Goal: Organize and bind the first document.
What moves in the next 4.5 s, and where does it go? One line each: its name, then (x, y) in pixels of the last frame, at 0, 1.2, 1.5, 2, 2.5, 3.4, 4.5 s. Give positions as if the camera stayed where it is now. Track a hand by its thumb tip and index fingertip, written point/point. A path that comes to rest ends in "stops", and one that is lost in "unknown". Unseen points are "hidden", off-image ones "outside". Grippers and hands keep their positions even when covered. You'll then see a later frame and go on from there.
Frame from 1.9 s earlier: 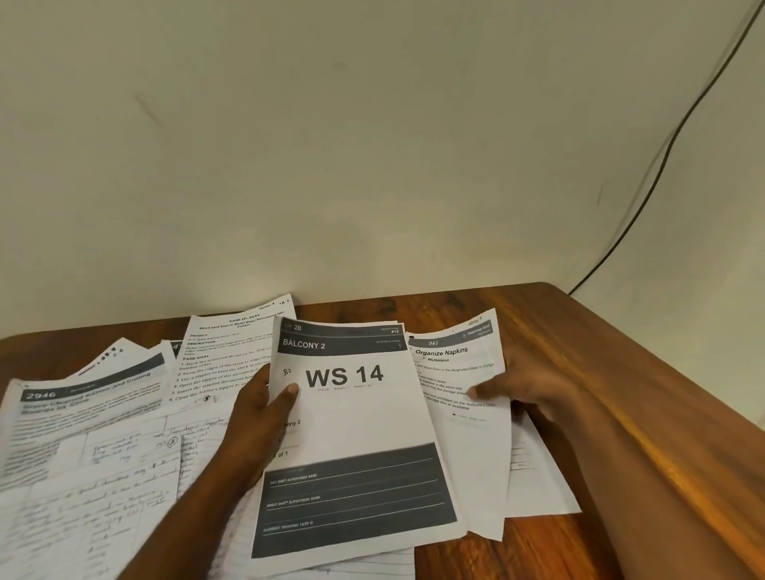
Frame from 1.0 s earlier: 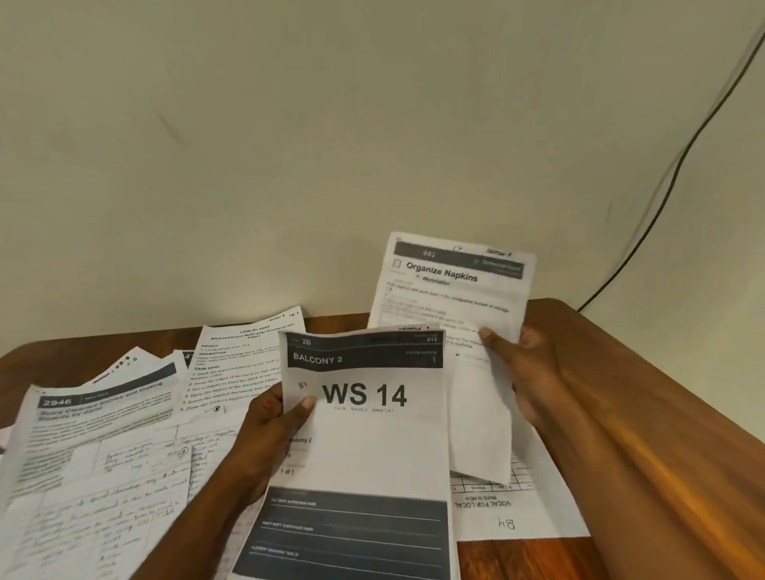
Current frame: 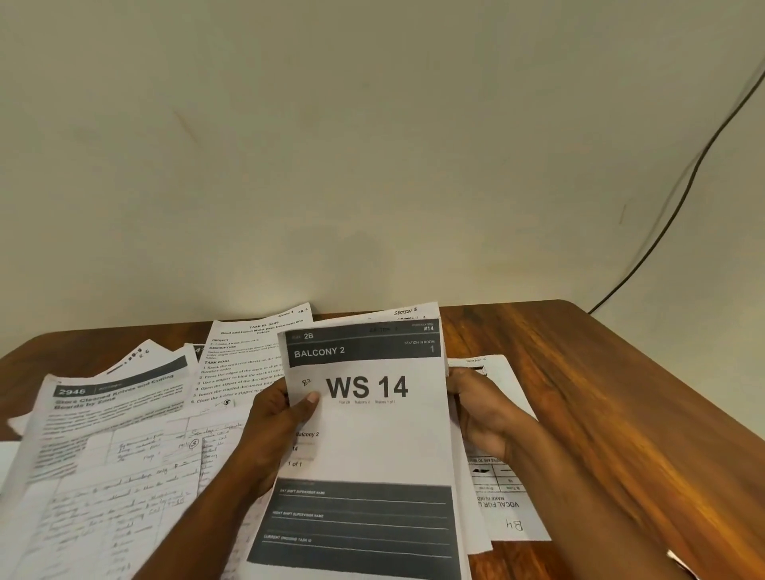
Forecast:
paper stack with WS 14 cover: (365, 448) (368, 436) (367, 437) stops
sheet with shelf assembly diagrams: (502, 469) (502, 469) (502, 469) (502, 469) (502, 469) (496, 446) (521, 379)
left hand: (315, 395)/(318, 384) (317, 390)/(297, 366) (320, 391)/(311, 373) (332, 393)/(311, 369) (333, 393)/(310, 367) stops
right hand: (433, 382)/(412, 381) (416, 378)/(412, 367) (414, 378)/(407, 368) (406, 386)/(404, 369) (429, 365)/(418, 369) (484, 418)/(502, 387) (555, 320)/(551, 307)

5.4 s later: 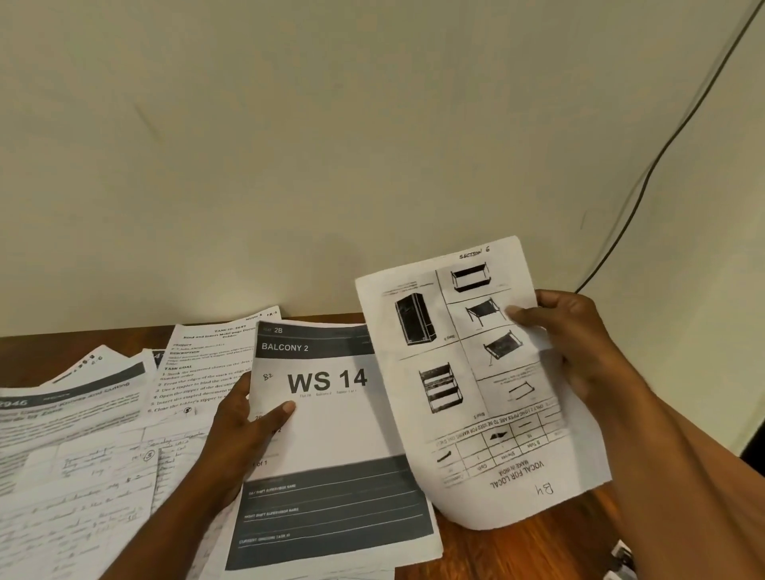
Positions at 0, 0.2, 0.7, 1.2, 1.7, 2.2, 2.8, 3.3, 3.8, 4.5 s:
paper stack with WS 14 cover: (330, 438) (329, 438) (321, 429) (317, 421) (330, 441) (333, 441) (330, 426) (333, 406) (397, 325) (400, 311)
sheet with shelf assembly diagrams: (476, 380) (459, 376) (474, 379) (472, 391) (445, 404) (424, 441) (423, 460) hidden hidden hidden
left hand: (293, 400)/(272, 371) (295, 399)/(272, 370) (282, 397)/(269, 371) (287, 399)/(274, 364) (299, 412)/(287, 365) (296, 395)/(279, 369) (282, 390)/(267, 372) (279, 378)/(249, 359) (317, 385)/(325, 370) (287, 352)/(311, 369)
right hand: (507, 313)/(503, 299) (494, 306)/(487, 290) (508, 312)/(503, 298) (502, 324)/(498, 316) (432, 335)/(421, 324) (396, 333)/(376, 350) (361, 364)/(364, 345) (367, 371)/(373, 359) (444, 311)/(451, 306) (447, 296)/(457, 287)

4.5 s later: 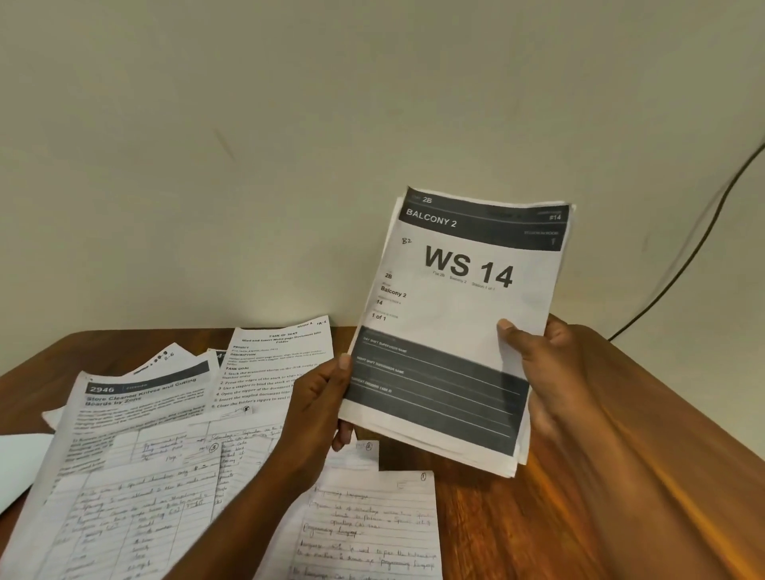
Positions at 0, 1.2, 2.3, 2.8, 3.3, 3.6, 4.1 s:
paper stack with WS 14 cover: (454, 329) (484, 333) (480, 335) (482, 333) (481, 333) stops
left hand: (345, 362)/(365, 380) (382, 397)/(385, 388) (406, 394)/(408, 381) (424, 405)/(428, 388) (432, 415)/(420, 397) (438, 420)/(415, 402) (445, 418)/(413, 404)
right hand: (502, 316)/(513, 307) (516, 321)/(539, 309) (506, 327)/(523, 321) (500, 328)/(519, 322) stops

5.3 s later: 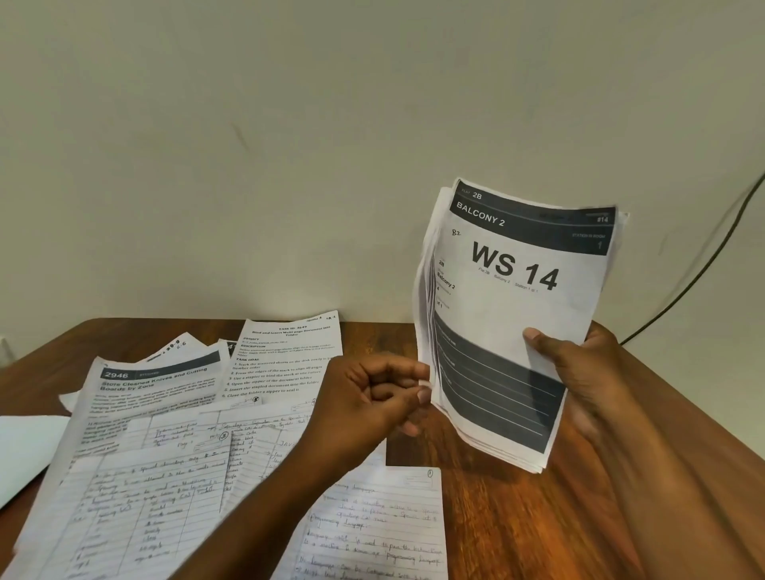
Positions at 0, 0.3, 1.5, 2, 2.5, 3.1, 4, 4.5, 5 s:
paper stack with WS 14 cover: (504, 325) (518, 321) (505, 322) (465, 330) (432, 356) (423, 346) (372, 361) (364, 353) (360, 348)
left hand: (423, 388)/(426, 368) (428, 393)/(426, 372) (409, 383)/(396, 357) (397, 401)/(388, 404) (406, 414)/(387, 394) (389, 417)/(381, 395) (346, 396)/(323, 358) (339, 389)/(305, 359) (337, 383)/(301, 354)
right hand: (531, 322)/(552, 313) (542, 318)/(564, 309) (537, 323)/(556, 310) (496, 334)/(513, 323) (452, 376)/(472, 350) (443, 397)/(462, 369) (435, 418)/(431, 364) (445, 414)/(433, 354) (446, 413)/(438, 349)

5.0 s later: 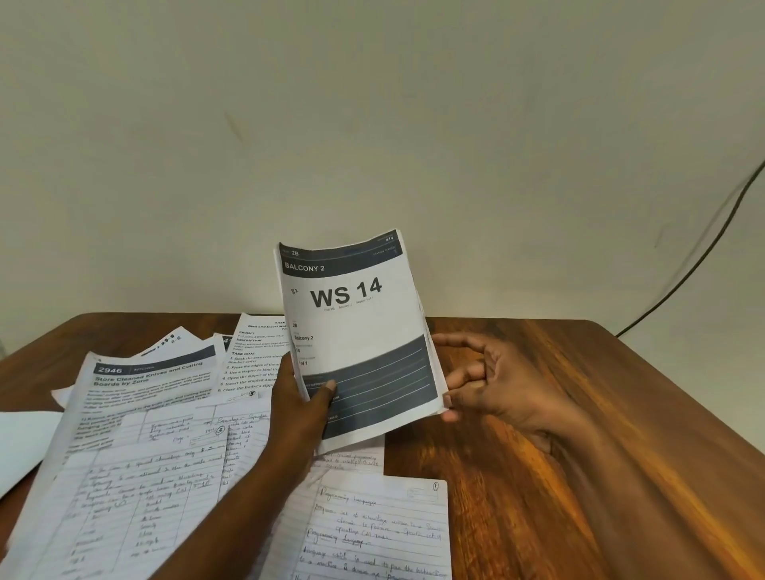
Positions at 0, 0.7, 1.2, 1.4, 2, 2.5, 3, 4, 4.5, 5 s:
paper stack with WS 14 cover: (356, 341) (347, 331) (345, 332) (345, 332) (349, 331) (415, 372) (426, 402) (430, 412) (451, 451) (444, 464)
left hand: (333, 377)/(297, 348) (327, 372)/(290, 345) (327, 373)/(291, 346) (327, 372)/(289, 345) (328, 372)/(289, 344) (363, 398)/(349, 356) (381, 431)/(365, 391) (382, 364)/(374, 327) (363, 348)/(361, 330) (384, 358)/(352, 318)
right hand: (443, 405)/(435, 342) (443, 402)/(433, 349) (448, 386)/(433, 369) (438, 386)/(433, 375) (451, 406)/(439, 371) (492, 327)/(506, 306) (527, 319)/(532, 297) (513, 311)/(515, 294) (505, 324)/(498, 314) (463, 340)/(463, 309)

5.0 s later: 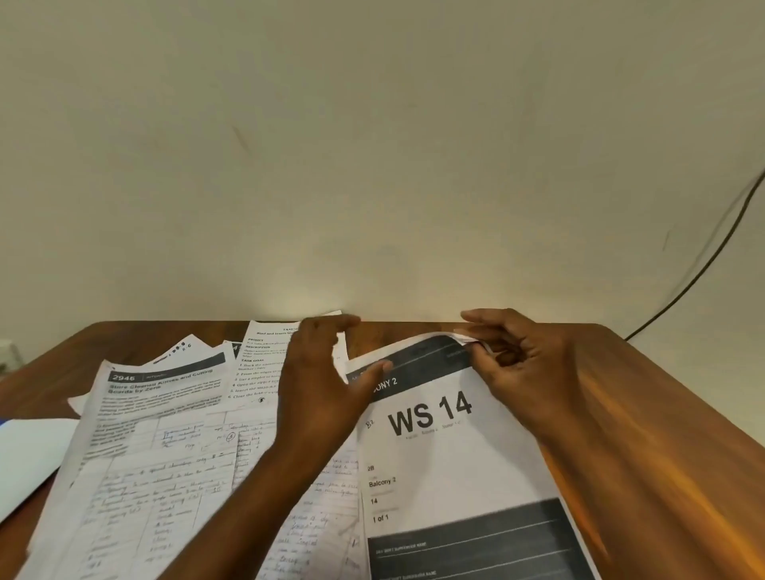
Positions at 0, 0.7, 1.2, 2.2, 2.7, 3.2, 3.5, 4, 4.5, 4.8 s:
paper stack with WS 14 cover: (452, 469) (451, 484) (450, 483) (448, 486) (446, 456) (438, 403) (433, 357) (422, 354) (424, 348) (425, 347)
left hand: (391, 364)/(359, 325) (406, 380)/(413, 399) (405, 402)/(408, 411) (405, 418)/(409, 407) (350, 370)/(342, 356) (320, 308)/(321, 296) (339, 311)/(360, 317) (389, 367)/(370, 351) (385, 396)/(369, 381) (387, 401)/(370, 385)
right hand: (469, 345)/(468, 315) (414, 419)/(404, 353) (414, 423)/(417, 398) (427, 405)/(420, 392) (479, 338)/(481, 327) (485, 362)/(477, 343) (479, 334)/(480, 323) (448, 352)/(466, 332) (434, 382)/(463, 367) (434, 383)/(463, 367)

